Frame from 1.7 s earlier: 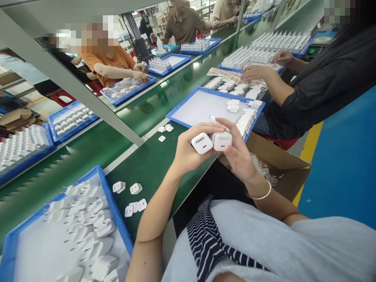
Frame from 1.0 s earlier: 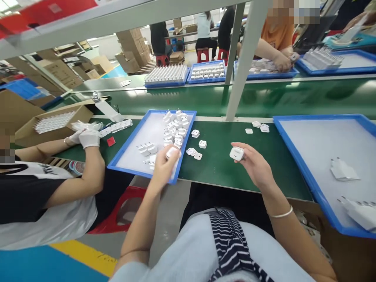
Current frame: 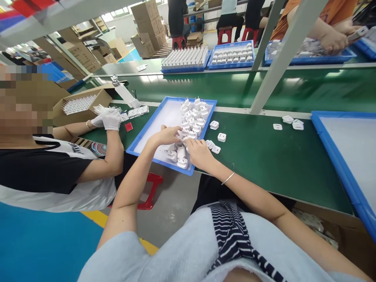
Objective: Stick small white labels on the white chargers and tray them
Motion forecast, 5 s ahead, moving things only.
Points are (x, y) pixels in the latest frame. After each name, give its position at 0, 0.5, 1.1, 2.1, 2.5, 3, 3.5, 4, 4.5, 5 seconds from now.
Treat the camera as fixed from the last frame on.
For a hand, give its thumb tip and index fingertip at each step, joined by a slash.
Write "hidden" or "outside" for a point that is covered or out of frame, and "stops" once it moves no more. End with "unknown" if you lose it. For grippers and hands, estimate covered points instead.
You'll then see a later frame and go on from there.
left hand: (181, 141)/(183, 132) (168, 148)/(174, 147) (170, 151)/(174, 145) (169, 158)/(173, 155) (175, 162)/(175, 155) (175, 160)/(179, 149) (168, 141)/(168, 128) (172, 157)/(174, 150) (174, 140)/(176, 140) (182, 136)/(184, 133)
right hand: (192, 150)/(185, 143) (181, 148)/(179, 152) (181, 150)/(175, 147) (182, 168)/(181, 158) (184, 165)/(182, 160) (197, 134)/(194, 131) (179, 128)/(178, 128) (176, 134)/(177, 133) (176, 128)/(178, 133) (196, 134)/(190, 131)

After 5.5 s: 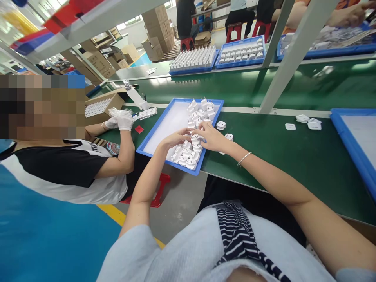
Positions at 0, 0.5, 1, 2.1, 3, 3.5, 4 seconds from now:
left hand: (191, 140)/(194, 133) (193, 141)/(198, 136) (186, 130)/(193, 134) (194, 131)/(192, 125) (187, 128)/(189, 125) (189, 126)/(192, 129) (194, 122)/(192, 122)
right hand: (203, 140)/(193, 135) (208, 136)/(199, 133) (215, 124)/(206, 122) (200, 115)/(199, 114) (193, 128)/(185, 121) (209, 124)/(203, 121) (190, 134)/(197, 132)

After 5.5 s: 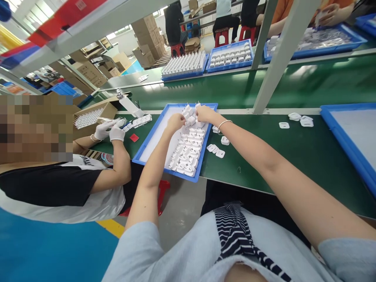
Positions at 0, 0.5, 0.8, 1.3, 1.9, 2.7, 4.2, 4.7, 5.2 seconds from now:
left hand: (189, 122)/(186, 122) (192, 124)/(189, 121) (186, 133)/(186, 132) (186, 114)/(184, 114) (194, 123)/(197, 116) (189, 107)/(196, 119) (248, 148)/(243, 127) (267, 159)/(262, 144) outside
right hand: (196, 122)/(197, 118) (207, 107)/(208, 103) (204, 113)/(204, 108) (200, 109)/(198, 104) (205, 115)/(202, 113) (189, 119)/(195, 119) outside outside outside

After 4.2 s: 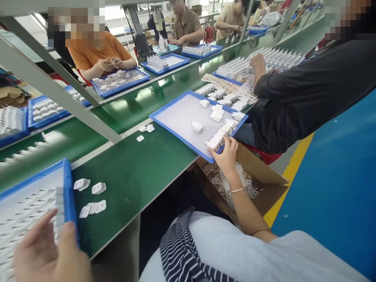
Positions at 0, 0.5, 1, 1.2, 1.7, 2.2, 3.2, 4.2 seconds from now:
white charger: (213, 146) (213, 145) (217, 144) (217, 146) (147, 174) (130, 206) (20, 148) (35, 149)
white charger: (218, 139) (218, 140) (223, 140) (222, 143) (166, 169) (140, 191) (44, 128) (57, 130)
left hand: (88, 216)/(60, 206) (130, 195)/(121, 186) (210, 153)/(216, 137) (215, 157)/(219, 142) (158, 172)/(147, 171) (138, 199)/(137, 187) (75, 146)/(25, 110) (78, 139)/(46, 124)
right hand: (210, 149)/(223, 135) (210, 150)/(224, 136) (214, 148)/(231, 130) (213, 151)/(222, 136) (171, 182)/(164, 162) (144, 196)/(139, 186) (117, 143)/(121, 141) (63, 108)/(60, 99)

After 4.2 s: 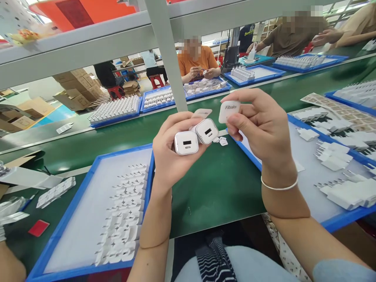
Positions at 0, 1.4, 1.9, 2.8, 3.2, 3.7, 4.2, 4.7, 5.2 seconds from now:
white charger: (186, 143) (195, 147) (199, 147) (192, 143) (190, 139) (190, 140) (191, 141) (194, 141) (195, 145)
white charger: (206, 131) (211, 136) (213, 136) (215, 138) (207, 129) (203, 125) (204, 129) (207, 128) (208, 132)
small white label: (229, 111) (213, 135) (214, 135) (215, 138) (208, 128) (204, 125) (205, 128) (207, 128) (209, 132)
small white label: (202, 114) (209, 118) (212, 119) (214, 121) (226, 102) (192, 139) (192, 141) (195, 141) (196, 144)
left hand: (213, 143)/(207, 125) (219, 146)/(212, 129) (219, 145)/(220, 131) (222, 152)/(215, 133) (214, 139)/(209, 123) (208, 139)/(204, 121) (211, 140)/(204, 122) (211, 139)/(207, 123) (212, 143)/(210, 127)
right hand: (228, 113)/(227, 104) (212, 142)/(214, 125) (212, 142)/(217, 126) (213, 125)/(213, 122) (226, 107)/(234, 108) (199, 142)/(197, 134) (198, 143)/(196, 130) (199, 144)/(202, 126) (198, 148)/(208, 130)

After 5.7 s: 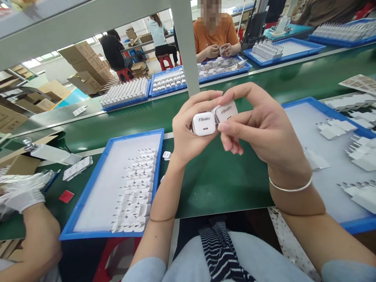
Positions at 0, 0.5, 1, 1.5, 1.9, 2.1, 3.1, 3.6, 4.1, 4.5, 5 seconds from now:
white charger: (203, 124) (200, 118) (110, 167) (137, 150) hidden hidden hidden hidden hidden hidden hidden
white charger: (226, 113) (220, 107) (189, 144) (151, 142) hidden hidden hidden hidden hidden hidden hidden
small white label: (227, 112) (221, 106) (189, 146) hidden hidden hidden hidden hidden hidden hidden hidden
small white label: hidden hidden hidden hidden hidden hidden (236, 131) (231, 127) (223, 122) (214, 115) (220, 107)
white charger: hidden hidden hidden hidden hidden hidden (142, 236) (142, 236) (147, 224) (143, 223) (140, 231)
left hand: (231, 124)/(230, 109) (227, 120)/(218, 97) (90, 140)/(117, 154) (144, 149)/(141, 150) (146, 149)/(144, 152) (133, 134)/(132, 136) (194, 123)/(199, 123) (180, 157)/(180, 156) (146, 233)/(147, 218) (134, 228)/(135, 218) (135, 221)/(136, 210)
right hand: (217, 127)/(222, 109) (212, 107)/(208, 98) (182, 136)/(181, 137) (144, 143)/(145, 139) (149, 142)/(148, 139) (180, 125)/(178, 123) (236, 136)/(240, 136) unknown

